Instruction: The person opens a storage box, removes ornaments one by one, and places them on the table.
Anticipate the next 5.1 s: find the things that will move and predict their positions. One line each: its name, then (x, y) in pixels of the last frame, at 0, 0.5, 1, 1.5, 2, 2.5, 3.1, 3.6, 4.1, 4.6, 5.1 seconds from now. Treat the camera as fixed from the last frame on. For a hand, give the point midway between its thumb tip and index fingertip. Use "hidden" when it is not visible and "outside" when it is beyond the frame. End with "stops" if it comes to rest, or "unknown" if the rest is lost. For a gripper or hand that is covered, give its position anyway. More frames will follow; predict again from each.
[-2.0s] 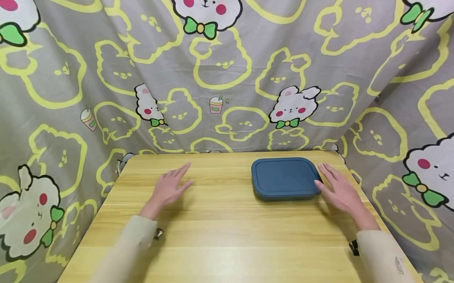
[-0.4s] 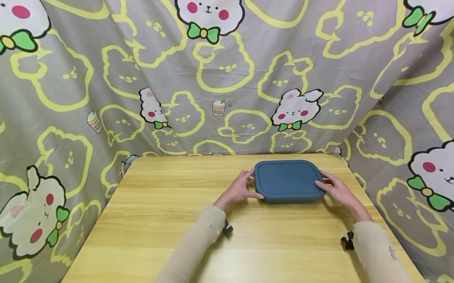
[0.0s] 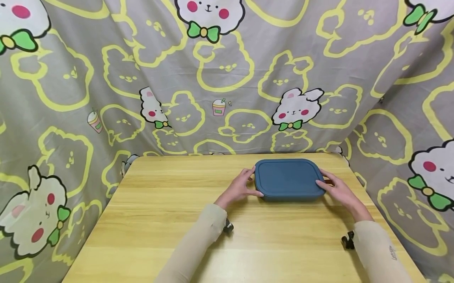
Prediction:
blue box lid: (289, 178) (289, 177) (290, 176) (291, 174) (294, 179) (296, 188) (298, 206) (299, 220) (297, 229) stops
left hand: (260, 180) (260, 181) (260, 180) (261, 178) (261, 182) (261, 184) (261, 197) (262, 208) (262, 216) (262, 218) (262, 220)
right hand: (320, 175) (320, 174) (321, 173) (324, 172) (330, 177) (334, 181) (334, 193) (332, 205) (330, 213) (327, 215) (326, 217)

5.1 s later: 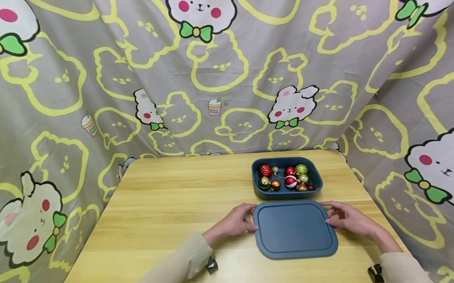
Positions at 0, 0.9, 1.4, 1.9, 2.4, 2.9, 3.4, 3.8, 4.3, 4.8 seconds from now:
left hand: (260, 219) (259, 219) (259, 219) (256, 193) (263, 171) (267, 168) (269, 171) stops
right hand: (324, 214) (323, 216) (324, 216) (330, 190) (321, 172) stops

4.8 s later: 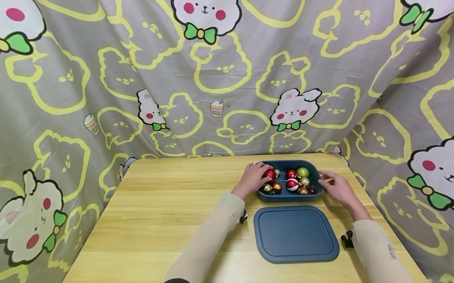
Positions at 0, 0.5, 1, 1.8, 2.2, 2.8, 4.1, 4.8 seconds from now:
red patterned ball ornament: (269, 175) (271, 171) (268, 170) (251, 168) (243, 169) (239, 174) stops
left hand: (273, 174) (275, 170) (272, 169) (254, 167) (246, 169) (242, 173) (249, 171) (271, 183)

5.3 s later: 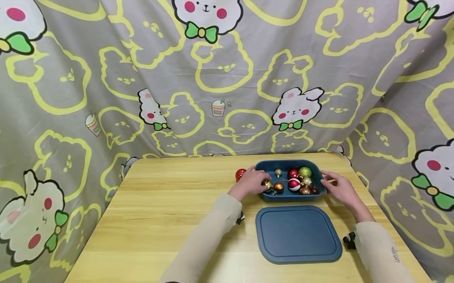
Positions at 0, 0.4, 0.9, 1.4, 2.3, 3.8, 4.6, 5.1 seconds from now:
shiny gold ball ornament: (267, 186) (269, 186) (270, 185) (272, 178) (262, 171) (226, 168) (226, 173) (226, 174)
left hand: (271, 185) (273, 187) (274, 185) (276, 179) (264, 171) (228, 168) (228, 173) (228, 174)

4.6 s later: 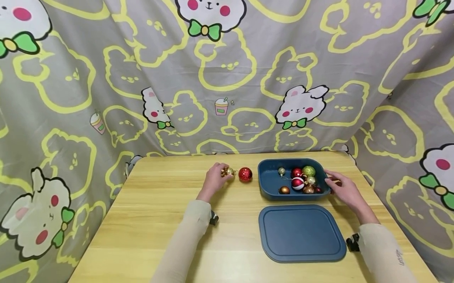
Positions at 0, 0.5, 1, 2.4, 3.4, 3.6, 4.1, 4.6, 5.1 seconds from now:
left hand: (231, 172) (231, 173) (232, 172) (262, 169) (300, 181) (303, 183) stops

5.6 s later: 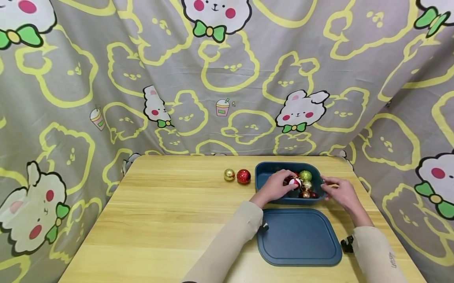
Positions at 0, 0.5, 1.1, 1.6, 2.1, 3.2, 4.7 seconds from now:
red and white striped ball ornament: (294, 183) (293, 179) (287, 174) (268, 167) (245, 164) (216, 169) (217, 174)
left hand: (299, 182) (298, 178) (290, 172) (271, 165) (247, 162) (216, 167) (218, 172)

